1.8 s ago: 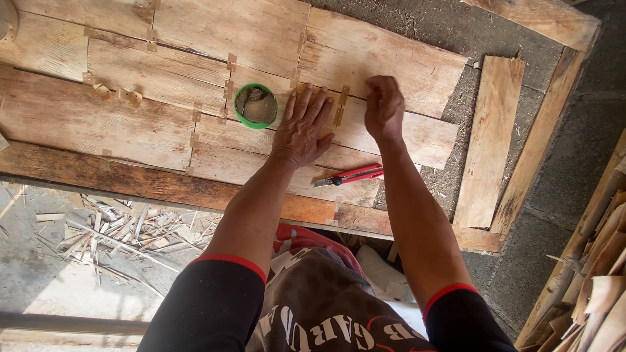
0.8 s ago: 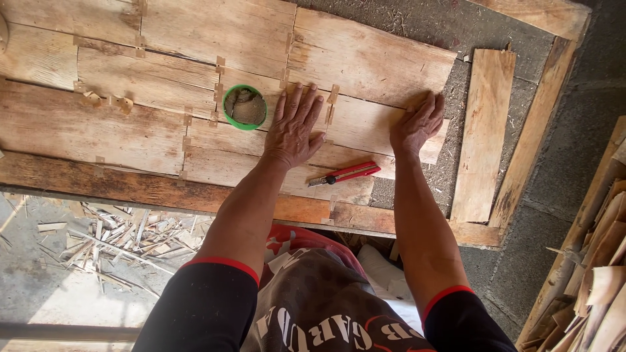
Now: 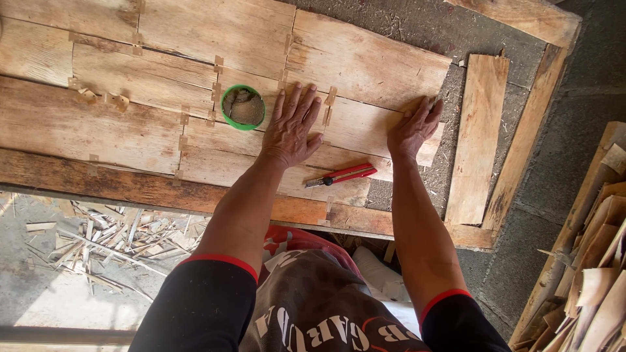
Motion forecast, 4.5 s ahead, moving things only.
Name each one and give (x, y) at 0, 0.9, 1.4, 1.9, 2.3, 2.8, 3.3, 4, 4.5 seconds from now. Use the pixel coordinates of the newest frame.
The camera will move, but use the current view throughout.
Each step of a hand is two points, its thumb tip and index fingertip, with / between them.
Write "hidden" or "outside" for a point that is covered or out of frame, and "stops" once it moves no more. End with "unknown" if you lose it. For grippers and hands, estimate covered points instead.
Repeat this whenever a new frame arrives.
right hand: (413, 111)/(430, 95) (327, 96)/(359, 62) (330, 90)/(358, 62) (328, 90)/(354, 63) (327, 94)/(356, 62) (326, 98)/(369, 47) (327, 99)/(382, 34) (333, 87)/(371, 40) (329, 91)/(372, 39)

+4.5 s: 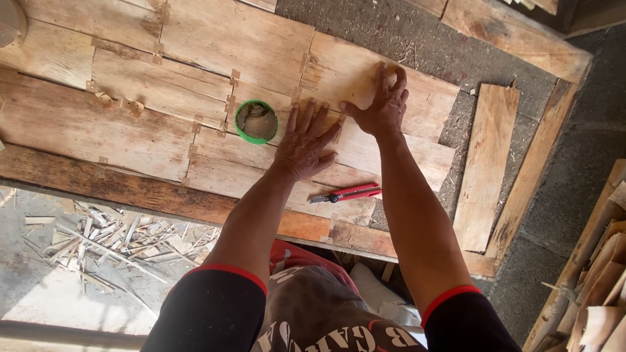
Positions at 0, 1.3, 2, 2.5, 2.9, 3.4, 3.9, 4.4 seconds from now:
left hand: (337, 156)/(343, 116) (338, 154)/(331, 111) (339, 153)/(332, 110) (339, 152)/(331, 109) (338, 153)/(331, 110) (329, 140)/(331, 108) (331, 140)/(332, 107) (332, 134)/(334, 107)
right hand: (342, 109)/(388, 62) (345, 105)/(376, 73) (338, 123)/(371, 76) (343, 107)/(372, 75) (357, 91)/(374, 75) (340, 124)/(372, 79) (371, 160)/(395, 139) (383, 262)/(396, 250)

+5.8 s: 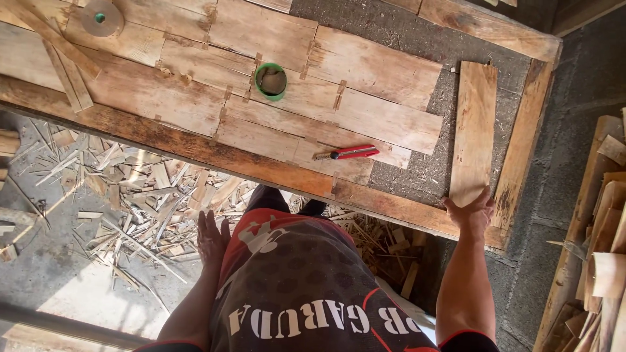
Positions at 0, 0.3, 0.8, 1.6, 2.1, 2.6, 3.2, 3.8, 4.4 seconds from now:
light brown veneer strip: (473, 134) (480, 132) (404, 111) (270, 82) (345, 72) (393, 140) (359, 149) (304, 42) (244, 29)
left hand: (226, 221)/(209, 209) (226, 215)/(209, 202) (218, 169)/(209, 161) (277, 129)/(279, 128) (297, 129)/(298, 131) (305, 159)/(303, 157) (271, 144)/(272, 138) (206, 68)/(205, 64) (171, 61)/(167, 63)
right hand: (443, 202)/(493, 186) (441, 200)/(497, 192) (386, 193)/(437, 170) (305, 183)/(344, 142) (329, 170)/(329, 165) (329, 172)/(333, 170) (348, 171)/(346, 171) (338, 169)/(340, 151) (338, 166)/(338, 151)

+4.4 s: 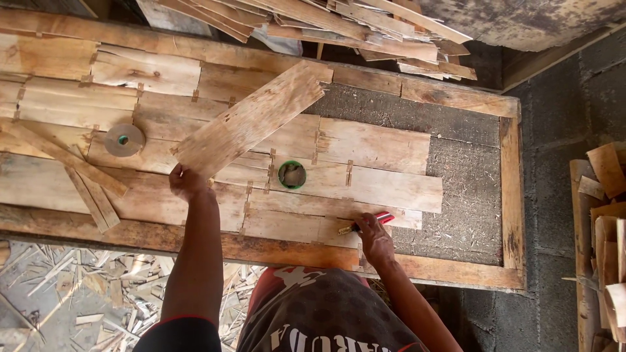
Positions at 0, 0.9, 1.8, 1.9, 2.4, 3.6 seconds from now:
red utility knife: (368, 222) (366, 217) (350, 253) (355, 257) (374, 267) (389, 280)
light brown veneer strip: (250, 119) (239, 121) (235, 131) stops
left hand: (187, 160)/(183, 162) (177, 167)/(177, 163) (271, 243)/(242, 223) (281, 255)/(254, 233) (282, 259)/(256, 239) (277, 259)/(251, 244)
right hand: (359, 233)/(357, 219) (372, 227)/(360, 215) (359, 248)/(355, 239) (357, 253)/(356, 243) (366, 254)/(370, 243) (374, 255)/(370, 247)

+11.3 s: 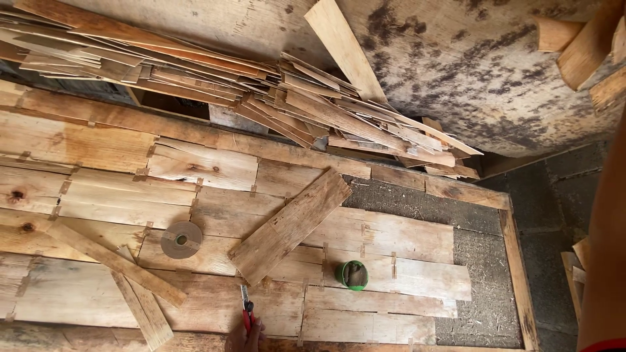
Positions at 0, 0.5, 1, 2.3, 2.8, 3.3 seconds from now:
red utility knife: (247, 313) (244, 314) (245, 310) (289, 297) (303, 307) (300, 321)
dark-streaked veneer strip: hidden hidden hidden (405, 296) (424, 271) (420, 274)
left hand: (257, 318)/(260, 321) (254, 320)/(258, 323) (257, 320)/(262, 324) (320, 294)/(312, 302) (304, 318)/(292, 315) (294, 286)/(272, 263)

